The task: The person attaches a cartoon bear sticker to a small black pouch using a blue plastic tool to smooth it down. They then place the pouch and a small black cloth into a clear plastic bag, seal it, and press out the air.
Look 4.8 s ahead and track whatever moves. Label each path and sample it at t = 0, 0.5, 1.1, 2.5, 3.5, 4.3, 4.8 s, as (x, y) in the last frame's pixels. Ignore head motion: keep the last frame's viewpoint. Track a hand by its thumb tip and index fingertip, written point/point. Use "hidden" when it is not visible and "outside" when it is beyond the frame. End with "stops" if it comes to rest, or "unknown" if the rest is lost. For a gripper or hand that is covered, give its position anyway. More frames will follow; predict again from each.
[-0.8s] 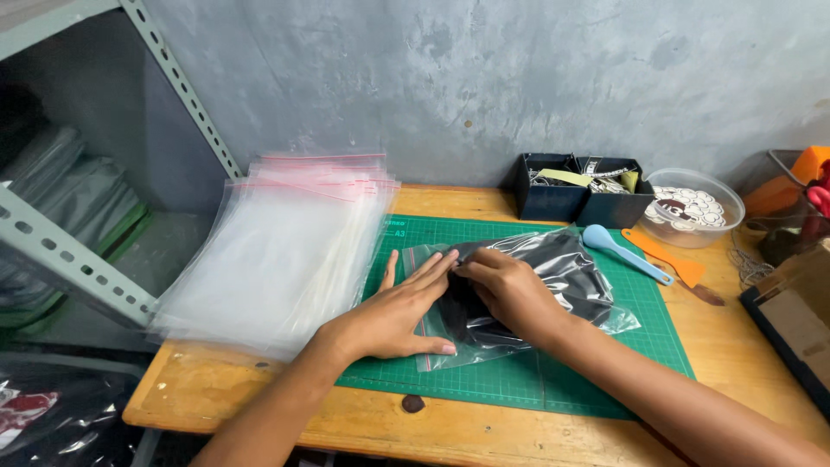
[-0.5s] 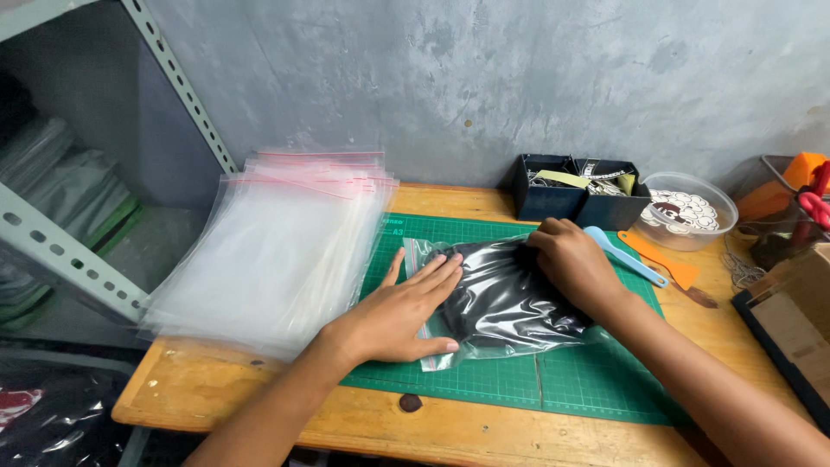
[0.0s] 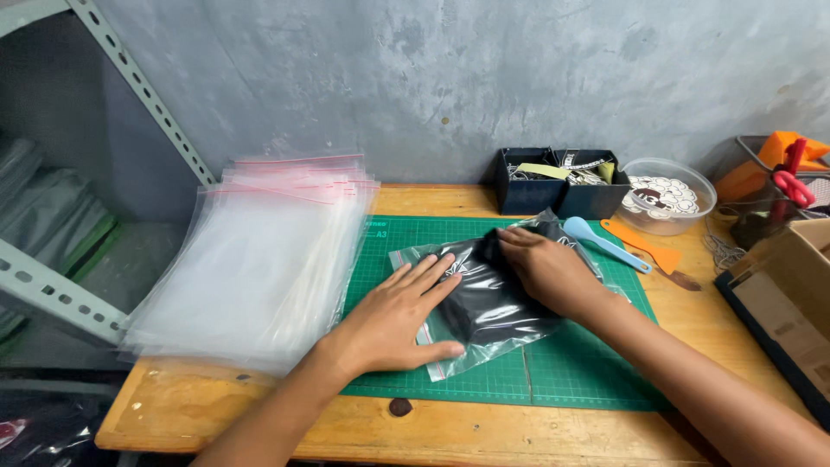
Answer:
clear zip bag with black printed fabric inside: (495, 296) (486, 297) (480, 296) (473, 300) (484, 303) (494, 303) (444, 250)
small black cloth: (493, 249) (450, 270) (490, 297) (509, 293) (631, 299) (509, 225) (509, 225)
left hand: (462, 353)/(458, 277) (462, 308)/(448, 268) (471, 310)/(475, 261) (490, 329)/(479, 259) (511, 378)/(522, 313) (528, 337)/(530, 321) (375, 233)/(392, 231)
right hand: (510, 260)/(493, 246) (470, 291)/(456, 277) (489, 331)/(503, 328) (515, 314)/(517, 309) (629, 291)/(659, 300) (556, 246)/(547, 225) (593, 219)/(502, 260)

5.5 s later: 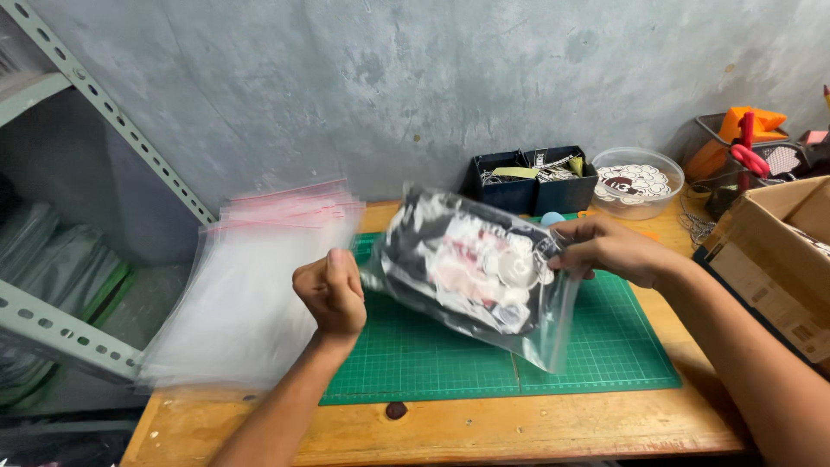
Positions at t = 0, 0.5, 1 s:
clear zip bag with black printed fabric inside: (473, 272) (489, 301) (486, 298)
left hand: (335, 248)/(357, 303) (459, 311)/(446, 260) (418, 280)/(391, 270)
right hand: (551, 267)/(546, 263) (488, 295)/(481, 256) (549, 242)/(561, 216)

